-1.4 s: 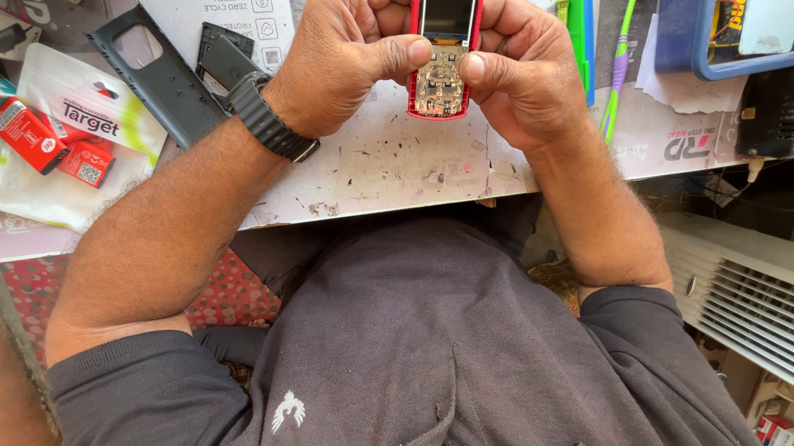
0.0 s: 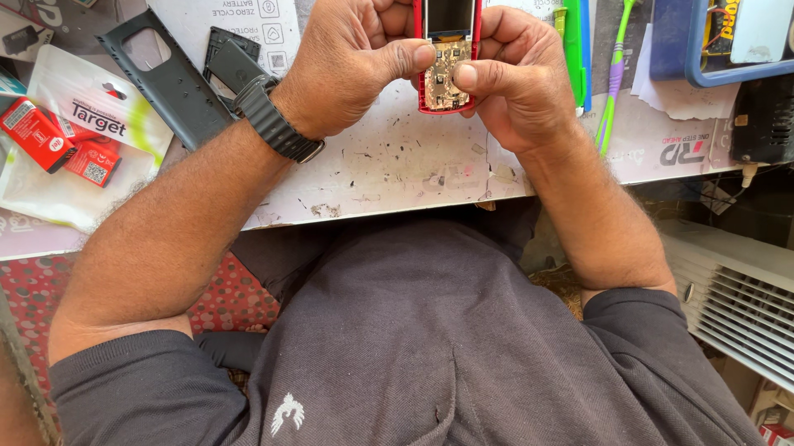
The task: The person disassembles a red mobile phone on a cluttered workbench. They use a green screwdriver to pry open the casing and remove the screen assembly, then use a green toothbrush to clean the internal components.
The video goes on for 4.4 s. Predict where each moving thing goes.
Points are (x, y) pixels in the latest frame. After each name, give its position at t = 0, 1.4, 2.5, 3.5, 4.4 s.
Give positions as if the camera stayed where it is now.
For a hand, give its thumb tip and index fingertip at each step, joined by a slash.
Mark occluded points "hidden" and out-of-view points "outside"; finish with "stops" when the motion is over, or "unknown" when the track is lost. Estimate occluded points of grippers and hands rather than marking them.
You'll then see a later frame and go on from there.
red mobile phone: (448, 35) (435, 37) (429, 52) (392, 40) (401, 40)
left hand: (433, 51)/(443, 8) (418, 18)/outside (407, 29)/(413, 30) (396, 7)/outside outside
right hand: (463, 72)/(457, 32) (457, 85)/(453, 42) (470, 76)/(453, 54) (462, 91)/(447, 41) (500, 106)/(483, 70)

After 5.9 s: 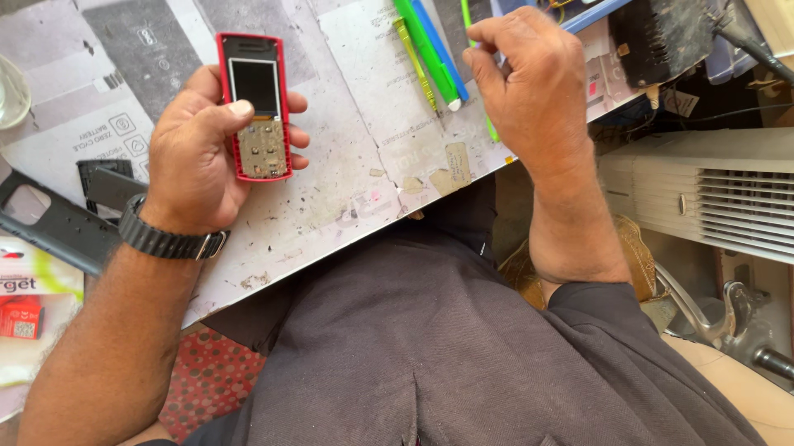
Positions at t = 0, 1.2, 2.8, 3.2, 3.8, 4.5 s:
red mobile phone: (256, 108) (220, 68) (221, 75) (227, 92) stops
green screwdriver: hidden hidden hidden hidden (332, 106) (338, 85)
left hand: (237, 105)/(261, 65) (210, 51)/(244, 42) (209, 50)/(244, 35) (184, 56)/(239, 55) (145, 57)/(241, 55) (133, 62)/(239, 56)
right hand: (467, 55)/(474, 41) outside unknown

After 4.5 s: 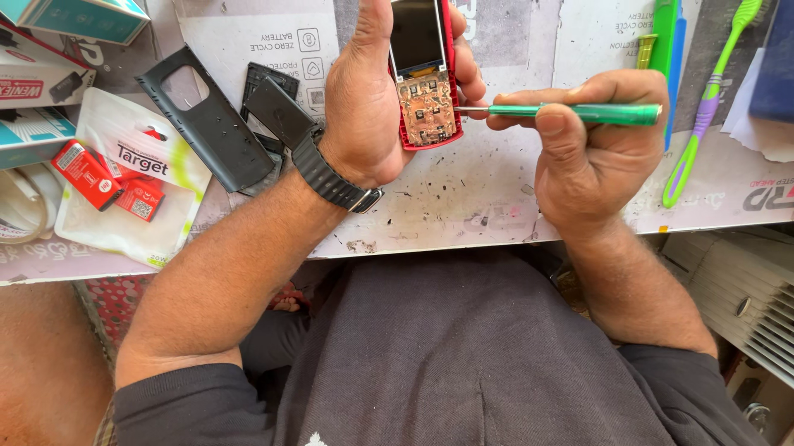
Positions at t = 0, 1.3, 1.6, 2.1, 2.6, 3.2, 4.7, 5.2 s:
red mobile phone: (423, 68) (419, 53) (414, 51) (412, 41) (410, 35) (461, 69) (479, 126) (474, 128)
green screwdriver: (564, 113) (455, 191) (430, 189) (431, 182) (432, 174) (557, 180) (619, 121) (611, 109)
left hand: (359, 2)/(455, 28) (352, 2)/(445, 31) (335, 0)/(432, 29) outside/(429, 15) outside/(420, 10) outside/(504, 30) (477, 78)/(513, 127) (470, 95)/(504, 127)
right hand: (557, 118)/(585, 93) (427, 184)/(456, 176) (424, 195)/(424, 190) (421, 184)/(420, 190) (419, 186)/(423, 190) (523, 196)/(568, 161) (560, 139)/(627, 90) (559, 126)/(606, 91)

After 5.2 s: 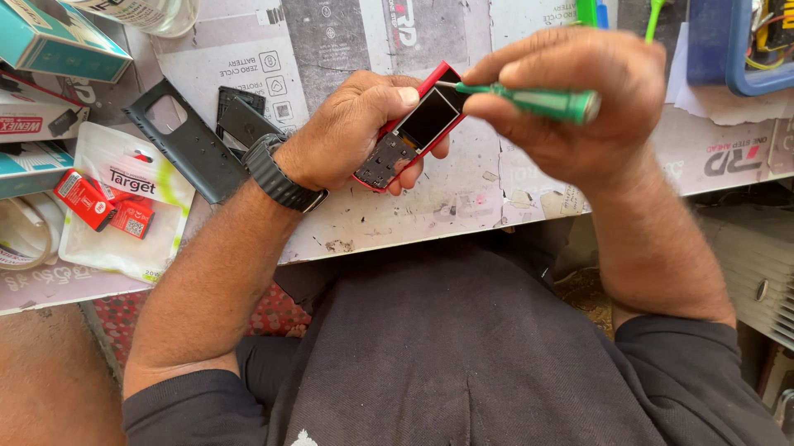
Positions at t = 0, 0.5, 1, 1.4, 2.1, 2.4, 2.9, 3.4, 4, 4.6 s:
red mobile phone: (414, 128) (415, 129) (416, 132) (412, 135) (410, 110) (411, 97) (415, 95) (414, 95) (403, 103) (398, 90)
green screwdriver: (519, 97) (528, 85) (526, 94) (514, 101) (594, 98) (537, 91) (514, 84) (518, 77) (510, 72) (509, 52)
left hand: (404, 97)/(444, 124) (400, 90)/(453, 107) (411, 84)/(451, 110) (417, 92)/(453, 114) (397, 67)/(438, 83) (396, 62)/(437, 60) (401, 69)/(438, 51) (404, 70)/(437, 52) (392, 60)/(426, 50) (374, 45)/(423, 35)
right hand: (476, 117)/(511, 80) (485, 103)/(521, 60) (479, 113)/(515, 72) (472, 115)/(507, 83) (559, 113)/(589, 60) (505, 99)/(547, 71) (477, 88)/(521, 65) (480, 81)/(520, 57) (477, 85)/(509, 54) (472, 79)/(505, 28)

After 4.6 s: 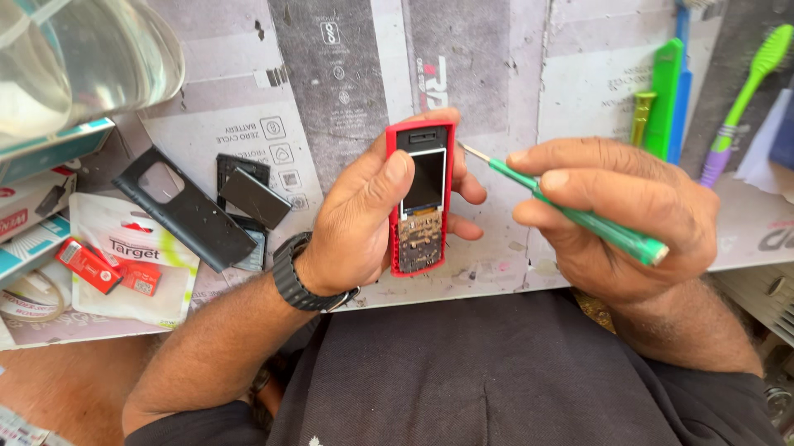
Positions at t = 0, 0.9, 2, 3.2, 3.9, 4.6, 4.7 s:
red mobile phone: (421, 196) (426, 190) (427, 191) (441, 191) (444, 198) stops
green screwdriver: (561, 203) (539, 179) (520, 189) (592, 154) (609, 125) (597, 101) (594, 102)
left hand: (394, 156)/(455, 117) (392, 138)/(456, 104) (393, 137)/(455, 110) (429, 148)/(477, 125) (433, 158)/(482, 131) stops
right hand: (510, 218)/(560, 177) (502, 199)/(537, 159) (496, 200)/(517, 169) (554, 170)/(589, 129) (587, 137)/(617, 99) (598, 107)/(599, 88) (598, 105)/(597, 97)

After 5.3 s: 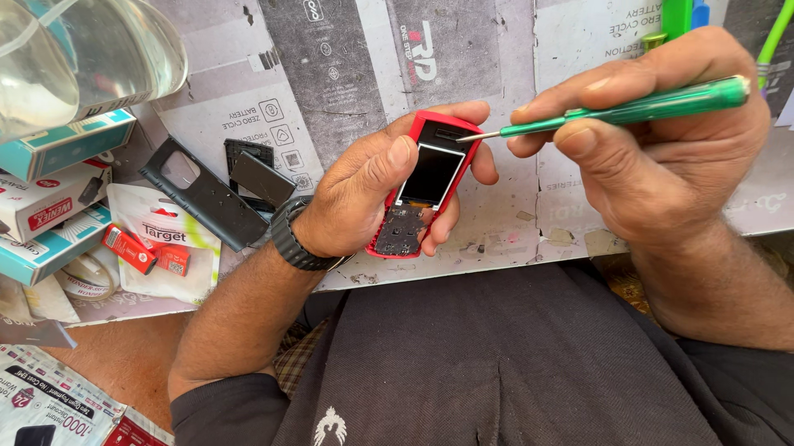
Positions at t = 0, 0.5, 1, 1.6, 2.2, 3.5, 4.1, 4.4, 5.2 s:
red mobile phone: (424, 185) (426, 183) (423, 180) (418, 188) (407, 181) (383, 165) (377, 158) (391, 154) (393, 166)
green screwdriver: (604, 114) (591, 98) (597, 90) (570, 104) (542, 162) (543, 255) (483, 196) stops
thick green pen-shaped tool: (677, 20) (677, 20) (677, 20) (677, 20) (677, 20) (677, 20) (677, 20) (674, 36) (722, 34)
left hand: (400, 140)/(472, 114) (404, 140)/(472, 118) (397, 139)/(470, 113) (387, 151)/(450, 106) (366, 141)/(439, 95) (341, 138)/(399, 90) (340, 126)/(399, 70) (354, 121)/(414, 77) (350, 142)/(424, 93)
right hand: (581, 124)/(612, 86) (575, 114)/(598, 70) (584, 104)/(603, 65) (557, 122)/(563, 99) (540, 181)/(547, 135) (525, 251)/(539, 268) (655, 155)/(664, 134) (657, 97)/(696, 88) (717, 85)/(738, 79)

